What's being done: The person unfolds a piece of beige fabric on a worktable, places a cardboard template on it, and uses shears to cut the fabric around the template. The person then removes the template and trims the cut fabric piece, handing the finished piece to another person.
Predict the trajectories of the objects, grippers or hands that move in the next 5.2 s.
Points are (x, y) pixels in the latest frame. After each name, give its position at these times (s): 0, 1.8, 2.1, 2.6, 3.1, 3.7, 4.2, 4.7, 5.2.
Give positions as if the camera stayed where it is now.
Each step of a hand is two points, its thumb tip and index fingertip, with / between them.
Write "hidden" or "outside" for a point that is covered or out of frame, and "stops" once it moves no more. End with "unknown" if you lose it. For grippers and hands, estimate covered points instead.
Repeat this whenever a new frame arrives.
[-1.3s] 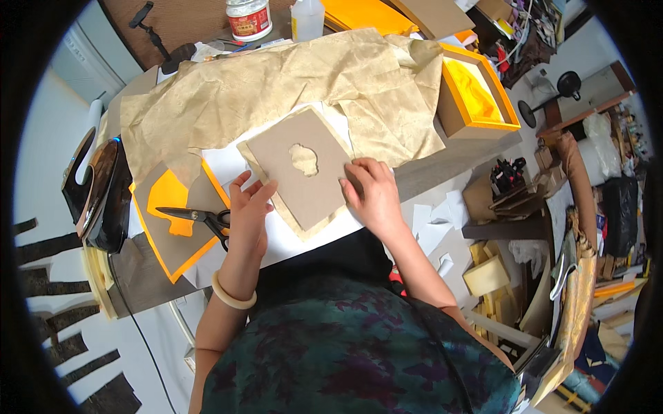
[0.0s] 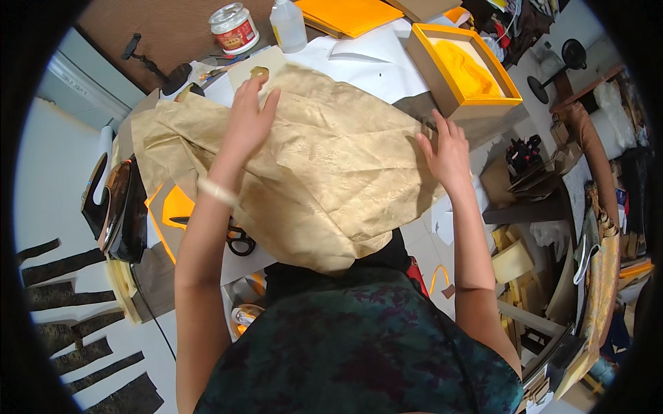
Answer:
large beige satin fabric: (311, 166) (191, 134) (215, 159) (234, 147) (233, 138) (230, 132) (232, 117) (254, 115) (251, 117)
black shears: (230, 234) (230, 234) (230, 234) (203, 228) (225, 215) (445, 176) (447, 177) (436, 172) (414, 163)
left hand: (277, 94)/(265, 82) (74, 60)/(71, 57) (170, 179)/(167, 170) (192, 238)/(192, 221) (188, 230)/(197, 202) (353, 121)/(341, 106) (363, 68)/(368, 56) (366, 142)/(360, 130) (362, 135)/(362, 127)
right hand: (423, 133)/(428, 131) (268, 44)/(273, 11) (374, 120)/(379, 108) (399, 143)/(406, 132) (293, 255)/(289, 229) (426, 218)/(436, 201) (435, 206)/(445, 194) (453, 196)/(447, 192) (438, 185)/(430, 184)

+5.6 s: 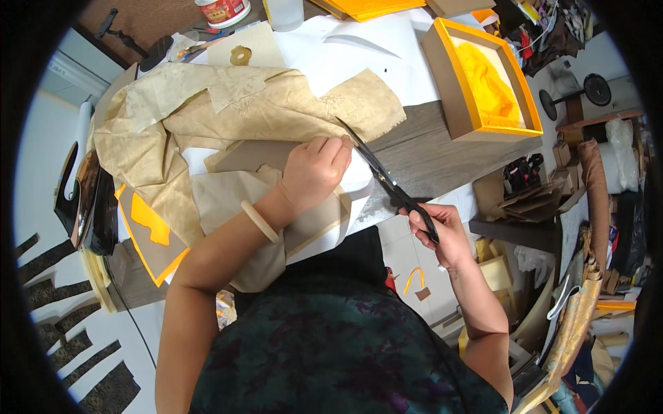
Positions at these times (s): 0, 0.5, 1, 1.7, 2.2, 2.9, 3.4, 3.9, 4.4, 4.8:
large beige satin fabric: (212, 116) (214, 112) (212, 112) (212, 113) (210, 113) (203, 113) (155, 145) (128, 193) (140, 193) (129, 170)
black shears: (392, 186) (387, 190) (383, 190) (385, 192) (374, 173) (366, 161) (401, 121) (397, 119) (388, 127) (388, 127)
left hand: (346, 149)/(349, 142) (343, 157)/(348, 146) (346, 161)/(348, 147) (347, 161)/(348, 147) (349, 163)/(350, 147) (348, 162)/(353, 148) (243, 117)/(245, 121) (36, 263)/(35, 266) (188, 227)/(162, 204) (109, 207)/(100, 195)
right hand: (411, 213)/(401, 212) (404, 223)/(397, 218) (399, 228)/(394, 219) (399, 227)/(393, 220) (389, 205)/(382, 202) (382, 190)/(372, 192) (405, 166)/(416, 150) (408, 153)/(411, 134) (223, 229)/(215, 223) (304, 174)/(314, 152)

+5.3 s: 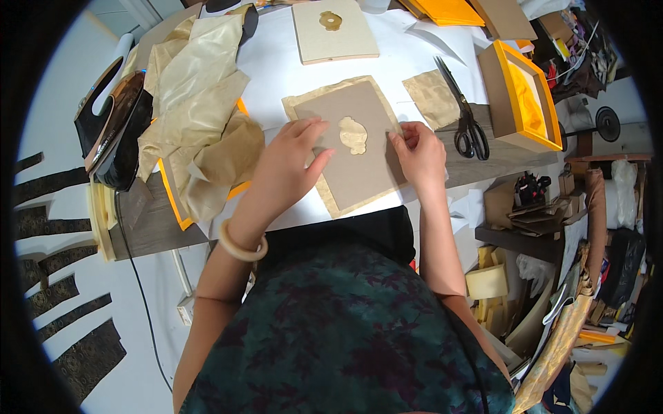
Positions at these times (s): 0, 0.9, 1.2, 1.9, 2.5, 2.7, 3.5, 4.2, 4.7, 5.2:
brown cardboard template with cutout: (352, 140) (356, 138) (369, 174) (364, 162) (358, 152) (355, 146) stops
rectangular beige fabric piece: (352, 135) (450, 85) (338, 91) (359, 153) (366, 79) (357, 145) stops
left hand: (324, 153)/(320, 122) (315, 111)/(312, 98) (314, 90)/(312, 82) (340, 114)/(329, 111) (298, 52)/(304, 40) (275, 152)/(295, 150) (316, 192)/(295, 148) (306, 184)/(301, 150) (307, 185)/(305, 152) (313, 178)/(315, 164)
right hand: (392, 138)/(404, 132) (460, 42)/(463, 40) (422, 47)/(415, 50) (405, 133)/(410, 135) (454, 104)/(465, 98) (399, 183)/(403, 172) (401, 184)/(415, 143) (403, 181)/(414, 141) (402, 180)/(415, 142) (398, 124)/(403, 101)

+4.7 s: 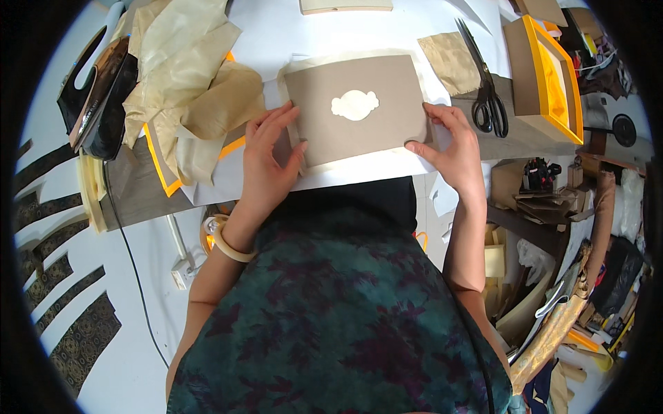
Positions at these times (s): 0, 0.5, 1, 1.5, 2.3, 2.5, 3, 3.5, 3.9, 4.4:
brown cardboard template with cutout: (354, 107) (357, 106) (353, 108) (353, 108) (371, 86) (407, 33) hidden hidden hidden hidden
rectangular beige fabric piece: (354, 105) (354, 105) (354, 106) (354, 106) (374, 56) (407, 28) (368, 91) (356, 109) stops
left hand: (300, 147)/(298, 111) (307, 139)/(310, 123) (302, 83)/(295, 61) (312, 95)/(307, 64) (280, 72)/(270, 63) (252, 72)/(247, 61) (302, 144)/(311, 132) (332, 159)/(336, 132) (333, 144)/(334, 128) (332, 145)/(338, 124)
right hand: (409, 148)/(427, 107) (409, 85)/(415, 60) (398, 80)/(397, 54) (399, 82)/(397, 54) (452, 65)/(446, 45) (492, 73)/(499, 64) (422, 145)/(419, 132) (399, 45)/(411, 35) outside outside

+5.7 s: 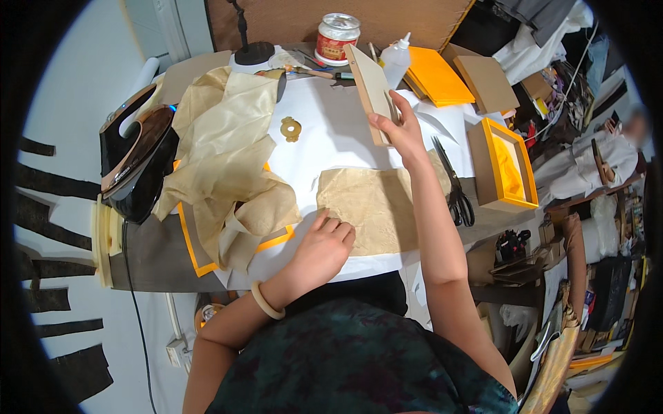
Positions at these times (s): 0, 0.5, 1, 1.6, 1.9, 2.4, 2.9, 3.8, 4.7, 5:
cream backing panel: (373, 95) (413, 134) (406, 171) (400, 175) (406, 175) (408, 181) (403, 162) (525, 157) stops
dark wooden picture frame: (603, 162) (603, 162) (538, 196) (532, 200) (533, 203) (530, 206) (552, 187) (495, 157) (504, 160) (507, 163)
left hand: (348, 248)/(351, 232) (363, 101)/(365, 103) (369, 142)/(367, 135) (359, 150)/(358, 139) (367, 150)/(365, 139) (369, 157)/(369, 145) (357, 141)/(355, 133) (497, 117)/(490, 112) (548, 316)/(551, 316) (509, 245)/(525, 250)
right hand: (368, 118)/(391, 96) (418, 205)/(443, 135) (542, 214)/(544, 226) (539, 215)/(535, 215) (544, 217)/(540, 216) (541, 222)/(534, 220) (568, 213)/(561, 210) (524, 162)/(517, 160) (530, 165)/(521, 158) (533, 167)/(520, 161)

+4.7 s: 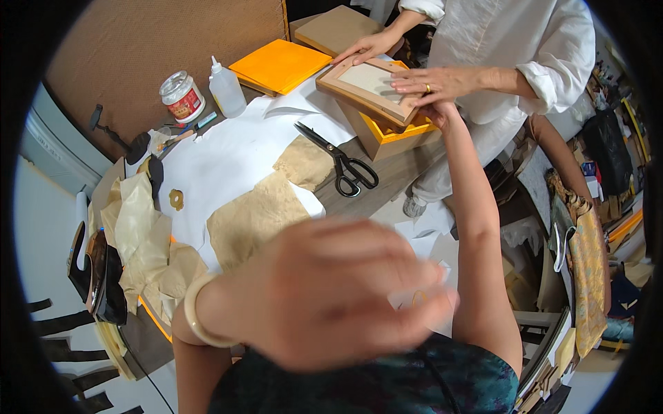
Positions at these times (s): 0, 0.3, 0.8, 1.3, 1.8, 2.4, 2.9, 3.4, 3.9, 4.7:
cream backing panel: (371, 83) (371, 83) (371, 83) (371, 83) (371, 83) (371, 83) (371, 83) (364, 81) (209, 122) (199, 161)
dark wooden picture frame: (368, 100) (373, 101) (370, 100) (372, 101) (383, 96) (383, 96) (383, 96) (370, 86) (200, 129) (183, 175)
left hand: (411, 307)/(428, 301) (357, 208)/(387, 201) (343, 156)/(355, 150) (326, 191)/(337, 183) (302, 238)/(312, 229) (303, 224)/(315, 216) (320, 131)/(329, 105) (324, 85)/(339, 69) (185, 129)/(188, 133) (179, 165)/(182, 164)
right hand: (423, 82)/(410, 81) (428, 82)/(412, 84) (434, 81)/(417, 81) (446, 92)/(433, 90) (428, 177)/(417, 172) (419, 177)/(407, 173) (420, 177)/(407, 173) (422, 175)/(408, 172) (285, 124)/(286, 114) (258, 165)/(253, 156)

